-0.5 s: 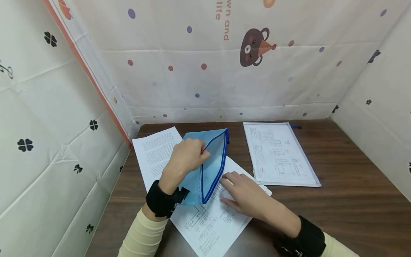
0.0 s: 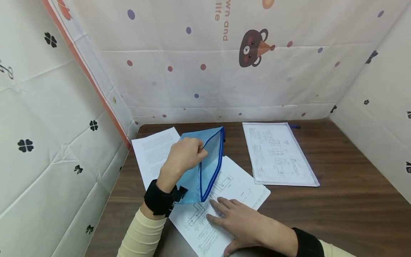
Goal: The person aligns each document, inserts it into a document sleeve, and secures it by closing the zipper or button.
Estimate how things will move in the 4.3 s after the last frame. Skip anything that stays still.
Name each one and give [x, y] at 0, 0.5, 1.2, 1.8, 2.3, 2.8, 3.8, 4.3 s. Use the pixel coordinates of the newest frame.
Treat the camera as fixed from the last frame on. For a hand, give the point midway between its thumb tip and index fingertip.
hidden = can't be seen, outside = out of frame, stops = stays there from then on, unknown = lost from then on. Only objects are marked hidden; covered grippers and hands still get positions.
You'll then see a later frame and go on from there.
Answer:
stack of technical drawing sheets: [216, 207] [221, 210] [224, 208] [216, 203] [248, 166] [257, 159] [259, 160] [261, 161]
right hand: [215, 241] [215, 252] [220, 234] [239, 206] [269, 145] [284, 137] [278, 155] [279, 156]

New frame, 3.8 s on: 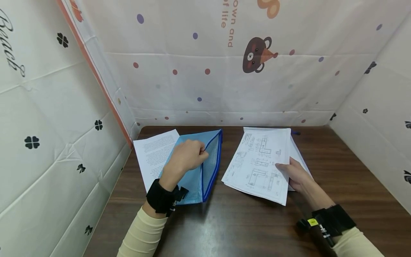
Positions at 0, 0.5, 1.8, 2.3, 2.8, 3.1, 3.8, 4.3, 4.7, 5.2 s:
blue zippered document pouch: [195, 172] [195, 172] [193, 175] [194, 175] [195, 177] [197, 179] [201, 181] [201, 181] [202, 183] [204, 183]
stack of technical drawing sheets: [260, 163] [262, 165] [246, 164] [246, 170] [243, 169] [243, 168] [242, 168] [238, 170] [238, 171] [240, 174]
left hand: [199, 155] [200, 155] [204, 158] [205, 157] [210, 161] [212, 163] [219, 165] [219, 162] [221, 165] [227, 166]
right hand: [279, 159] [280, 161] [266, 158] [265, 164] [260, 161] [259, 160] [253, 160] [244, 162] [243, 161] [237, 161]

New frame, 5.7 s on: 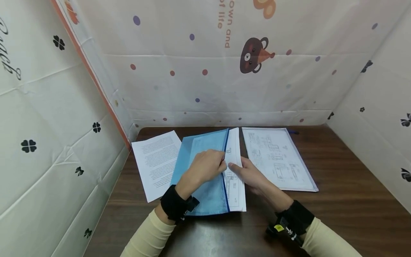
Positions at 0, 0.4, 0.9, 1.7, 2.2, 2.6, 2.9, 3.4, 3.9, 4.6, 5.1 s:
blue zippered document pouch: [203, 184] [207, 187] [208, 184] [185, 163] [183, 164] stops
stack of technical drawing sheets: [234, 176] [232, 178] [228, 178] [198, 148] stops
stack of printed text pages: [157, 163] [157, 163] [157, 163] [157, 163] [185, 196] [210, 191] [217, 193] [223, 201] [218, 204] stops
left hand: [225, 166] [228, 167] [225, 165] [188, 142] [183, 141] stops
right hand: [229, 162] [224, 165] [222, 166] [202, 180] [196, 192] [203, 202] [214, 202] [234, 192] [232, 188] [235, 185] [234, 184]

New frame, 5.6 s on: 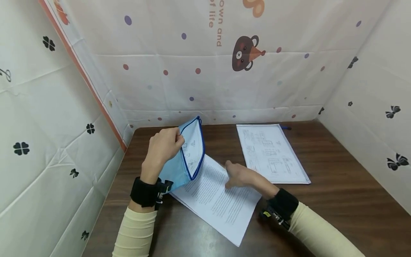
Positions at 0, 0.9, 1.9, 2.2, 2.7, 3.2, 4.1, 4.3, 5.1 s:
blue zippered document pouch: [179, 163] [179, 165] [180, 166] [180, 166] [181, 168] [183, 170] stops
stack of technical drawing sheets: [192, 148] [192, 150] [194, 155] [194, 155] [197, 156] [201, 160] hidden hidden hidden
stack of printed text pages: [215, 196] [240, 175] [256, 144] [256, 144] [255, 146] [248, 143] [238, 153] [237, 156] [236, 159]
left hand: [177, 141] [179, 142] [184, 149] [184, 148] [185, 150] [192, 154] [197, 154] [198, 154] [199, 149]
right hand: [227, 177] [254, 158] [283, 139] [283, 139] [281, 141] [275, 141] [262, 150] [261, 152] [260, 157]

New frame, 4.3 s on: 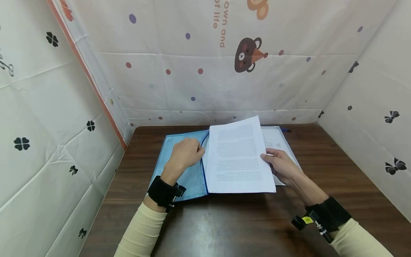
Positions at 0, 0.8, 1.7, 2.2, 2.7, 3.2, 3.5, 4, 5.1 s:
blue zippered document pouch: [186, 171] [186, 171] [189, 175] [190, 176] [186, 176] [188, 176] [192, 177] stops
left hand: [199, 154] [200, 149] [206, 157] [207, 158] [205, 160] [206, 162] [208, 161] [209, 167] [214, 159]
right hand: [262, 153] [260, 158] [258, 157] [256, 157] [256, 154] [259, 152] [257, 153] [258, 157] [245, 155]

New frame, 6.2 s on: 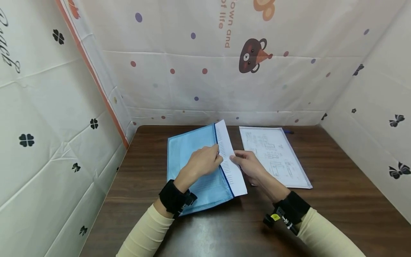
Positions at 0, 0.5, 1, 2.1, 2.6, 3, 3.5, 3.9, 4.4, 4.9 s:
blue zippered document pouch: [197, 176] [197, 173] [198, 169] [202, 162] [204, 165] [209, 171] [213, 170] [218, 151] [226, 149] [235, 155]
stack of printed text pages: [229, 159] [227, 161] [229, 171] [228, 156] [226, 149] [228, 150] [224, 134] [216, 124] [223, 125] [235, 131]
left hand: [221, 159] [221, 159] [223, 159] [227, 157] [228, 157] [231, 157] [224, 145] [212, 132] [192, 120] [198, 125]
right hand: [231, 156] [226, 158] [221, 159] [225, 154] [224, 155] [225, 156] [228, 147] [233, 151] [258, 146] [276, 151]

